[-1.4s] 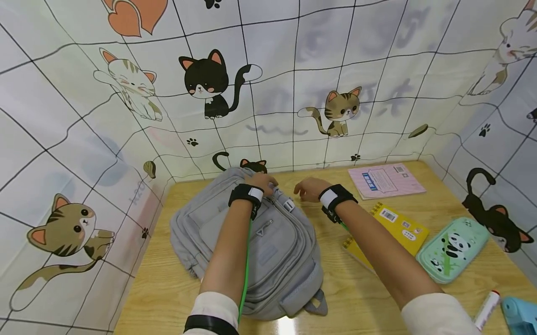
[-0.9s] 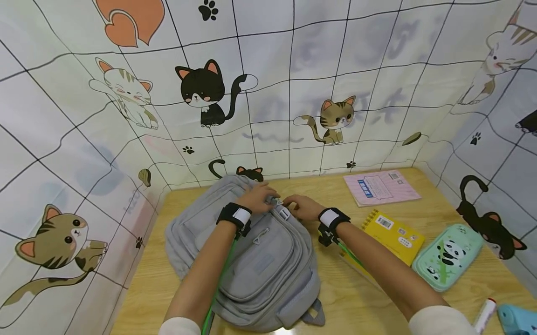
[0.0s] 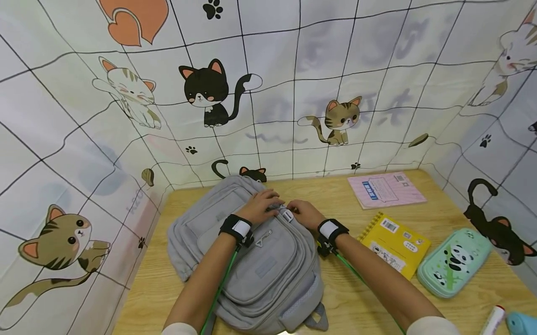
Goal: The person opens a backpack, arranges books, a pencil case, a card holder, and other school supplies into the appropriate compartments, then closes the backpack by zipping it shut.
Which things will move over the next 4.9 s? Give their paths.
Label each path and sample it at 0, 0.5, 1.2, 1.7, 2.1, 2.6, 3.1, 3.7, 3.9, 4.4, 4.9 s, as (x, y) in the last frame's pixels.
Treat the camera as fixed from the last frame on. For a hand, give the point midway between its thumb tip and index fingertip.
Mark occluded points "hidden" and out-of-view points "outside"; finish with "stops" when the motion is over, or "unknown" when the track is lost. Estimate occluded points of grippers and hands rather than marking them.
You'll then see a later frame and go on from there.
gray backpack: (248, 255) (247, 253) (246, 253) (247, 254) (247, 254) (247, 255) (246, 254) (246, 254) (248, 253) (259, 252) (261, 253)
left hand: (284, 207) (283, 205) (283, 206) (283, 206) (283, 206) (284, 206) (283, 205) (248, 198) (246, 201) (233, 215) (255, 198)
right hand: (290, 212) (295, 215) (300, 219) (305, 223) (308, 226) (312, 231) (315, 232) (310, 233) (312, 229) (307, 207) (308, 203)

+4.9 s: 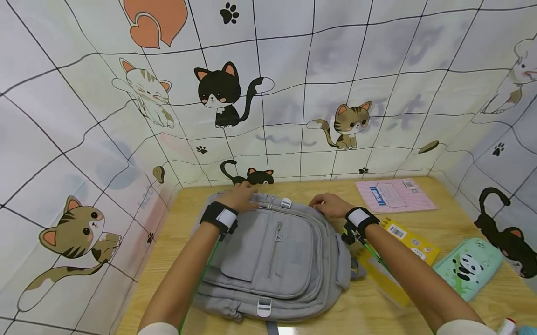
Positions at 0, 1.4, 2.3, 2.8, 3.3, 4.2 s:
left hand: (262, 199) (290, 205) (290, 204) (290, 204) (290, 204) (286, 200)
right hand: (315, 206) (330, 216) (340, 228) (343, 235) (346, 249) (337, 244)

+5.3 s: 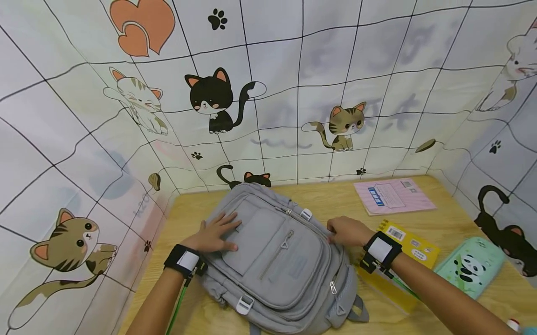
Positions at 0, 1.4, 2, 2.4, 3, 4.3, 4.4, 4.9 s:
gray backpack: (275, 258) (291, 250) stops
left hand: (242, 234) (251, 230) (292, 285) (305, 319) (295, 314) (258, 304) (258, 301) (249, 296)
right hand: (333, 239) (344, 242) (323, 283) (319, 320) (319, 316) (314, 311) (308, 310) (307, 306)

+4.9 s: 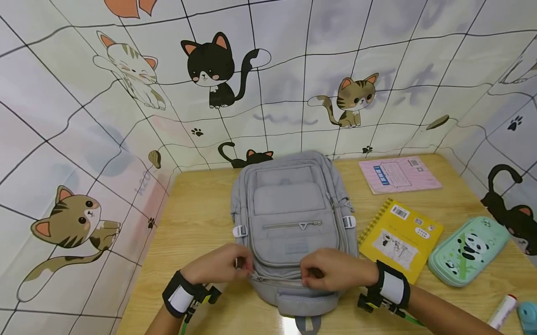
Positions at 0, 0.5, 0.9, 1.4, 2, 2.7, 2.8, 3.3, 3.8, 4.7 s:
left hand: (253, 274) (234, 257) (232, 246) (234, 231) (232, 218) (271, 231) (274, 235) (272, 218) (271, 203) (271, 205)
right hand: (309, 285) (311, 285) (314, 286) (315, 286) (316, 288) (304, 220) (302, 209) (354, 183) (391, 217) (397, 202)

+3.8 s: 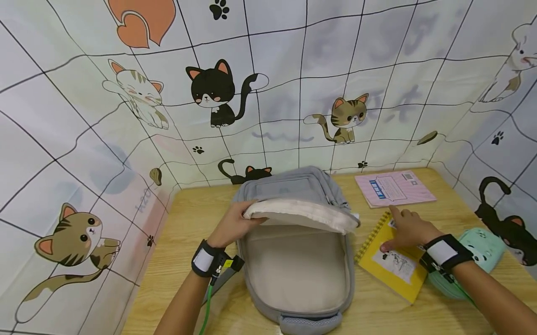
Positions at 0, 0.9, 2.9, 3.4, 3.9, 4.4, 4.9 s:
yellow spiral notebook: (393, 258) (396, 245) hidden hidden hidden hidden hidden
left hand: (271, 215) (271, 217) (273, 220) (271, 219) (271, 221) (271, 228) (273, 227)
right hand: (388, 228) (393, 213) unknown

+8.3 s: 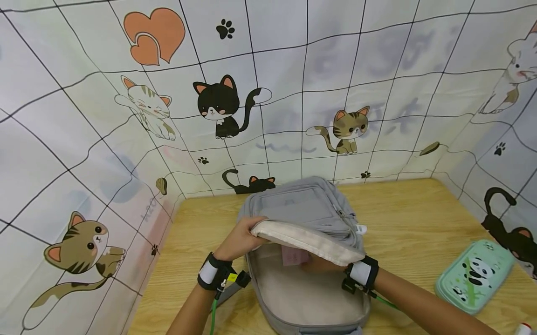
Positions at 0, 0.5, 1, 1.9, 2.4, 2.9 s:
left hand: (279, 234) (279, 234) (277, 234) (274, 277) (246, 261) (248, 257)

